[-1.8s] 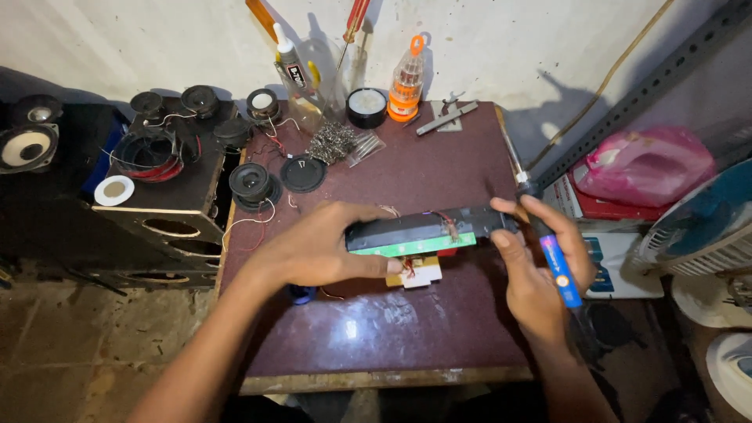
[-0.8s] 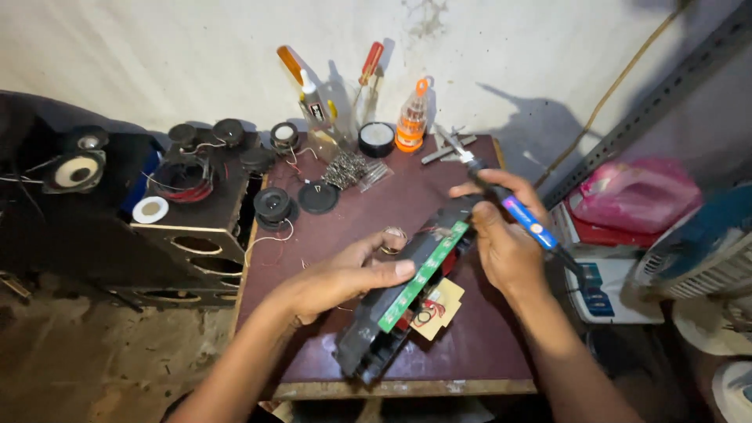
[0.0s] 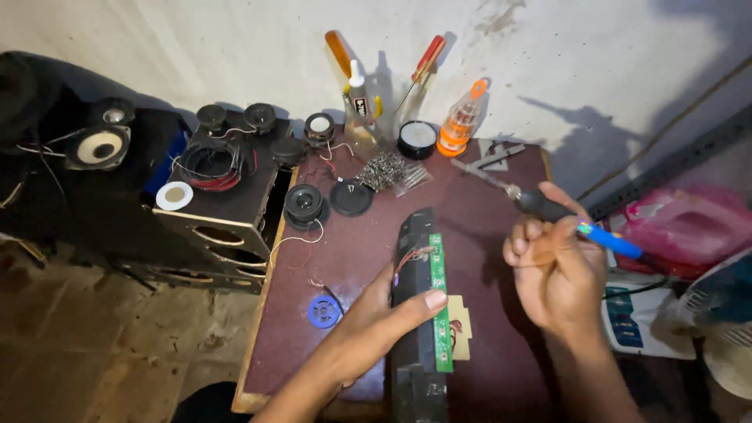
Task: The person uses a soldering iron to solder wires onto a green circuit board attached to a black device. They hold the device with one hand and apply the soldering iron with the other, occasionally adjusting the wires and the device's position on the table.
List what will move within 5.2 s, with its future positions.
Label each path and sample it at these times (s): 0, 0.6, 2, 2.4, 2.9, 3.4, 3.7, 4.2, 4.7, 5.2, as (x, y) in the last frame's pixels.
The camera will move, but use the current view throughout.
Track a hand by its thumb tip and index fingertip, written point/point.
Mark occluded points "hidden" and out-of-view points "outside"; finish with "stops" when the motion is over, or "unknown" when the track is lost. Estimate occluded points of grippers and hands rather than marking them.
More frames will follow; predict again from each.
black speaker device with green circuit board: (419, 317) (421, 315) (440, 325) (445, 330) (451, 331) (445, 325) (443, 322) stops
blue-handled soldering iron: (546, 209) (545, 227) (540, 229) (537, 237) (561, 240) (566, 247) (562, 243) (552, 245) (547, 236) (540, 235)
left hand: (439, 293)/(442, 269) (439, 289)/(446, 269) (477, 330)/(430, 257) (478, 341)/(431, 257) (486, 357)/(422, 250) (479, 339)/(413, 247) (477, 333)/(410, 244) (476, 331)/(406, 243) (472, 324)/(406, 243) (472, 323)/(407, 245)
right hand: (567, 220)/(549, 186) (576, 214)/(537, 220) (563, 221)/(529, 208) (562, 234)/(529, 222) (600, 225)/(552, 231) (594, 230)/(563, 240) (588, 226)/(561, 235) (574, 232)/(550, 240) (573, 204)/(544, 231) (566, 204)/(543, 231)

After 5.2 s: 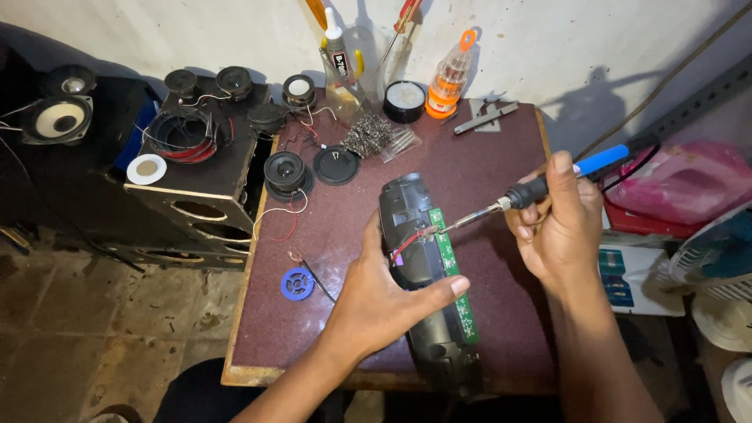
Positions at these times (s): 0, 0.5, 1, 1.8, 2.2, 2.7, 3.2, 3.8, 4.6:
black speaker device with green circuit board: (429, 281) (429, 281) (429, 281) (429, 282) (430, 281) (429, 283) (435, 290) (437, 294) (440, 296)
blue-handled soldering iron: (532, 190) (532, 191) (531, 191) (538, 189) (543, 192) (547, 190) (569, 197) (574, 200) (577, 201)
left hand: (460, 283)/(392, 208) (461, 284)/(393, 210) (461, 283)/(393, 207) (461, 283)/(398, 209) (462, 284)/(396, 210) (461, 286)/(393, 209) (473, 311)/(395, 201) (480, 323)/(398, 196) (484, 328)/(402, 196)
right hand: (559, 154)/(535, 186) (569, 156)/(539, 188) (565, 157)/(538, 186) (583, 158)/(543, 195) (584, 158)/(550, 208) (592, 157)/(552, 209) (631, 167)/(565, 194) (635, 171)/(566, 200) (642, 175)/(567, 199)

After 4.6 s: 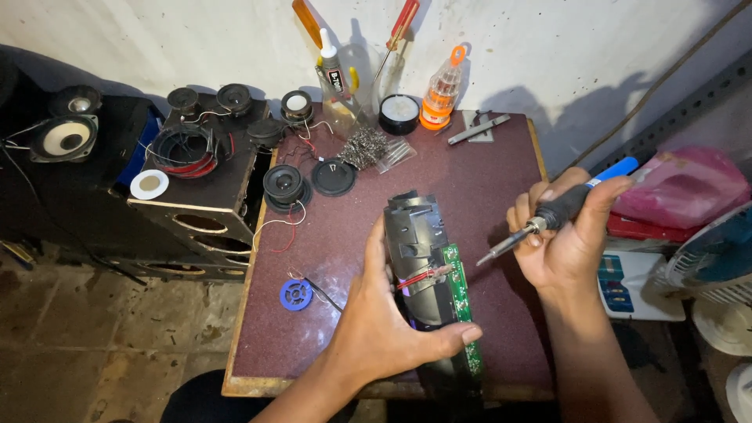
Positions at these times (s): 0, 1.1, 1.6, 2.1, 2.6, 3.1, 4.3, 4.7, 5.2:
blue-handled soldering iron: (560, 208) (549, 211) (542, 206) (517, 201) (516, 200) (519, 199) (526, 198) (523, 199) (519, 201)
left hand: (474, 333)/(394, 206) (465, 313)/(388, 210) (460, 305)/(387, 215) (450, 283)/(399, 227) (450, 284)/(402, 228) (450, 285)/(403, 228) (453, 285)/(402, 228) stops
right hand: (619, 182)/(552, 206) (604, 191)/(547, 211) (595, 177)/(552, 212) (548, 162)/(537, 210) (546, 162)/(535, 207) (554, 161)/(539, 205) (560, 159)/(548, 201) (558, 162)/(545, 205) (550, 163)/(544, 205)

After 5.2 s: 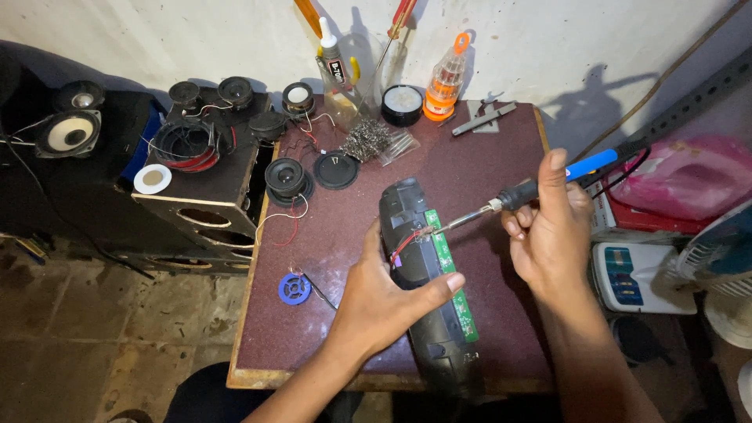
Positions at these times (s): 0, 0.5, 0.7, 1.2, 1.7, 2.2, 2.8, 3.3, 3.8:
blue-handled soldering iron: (524, 193) (524, 193) (527, 192) (524, 193) (531, 190) (541, 187) (556, 197) (542, 181) (553, 168)
left hand: (456, 280)/(400, 217) (457, 279)/(399, 217) (456, 279)/(399, 218) (455, 280)/(401, 219) (456, 279)/(403, 219) (460, 289)/(393, 212) (466, 306)/(403, 207) (457, 284)/(405, 220) (453, 275)/(410, 223)
right hand: (557, 153)/(550, 196) (557, 153)/(543, 197) (560, 152)/(550, 196) (557, 154)/(549, 197) (567, 151)/(545, 193) (580, 157)/(539, 180) (586, 161)/(550, 189) (580, 153)/(555, 216) (602, 144)/(562, 188)

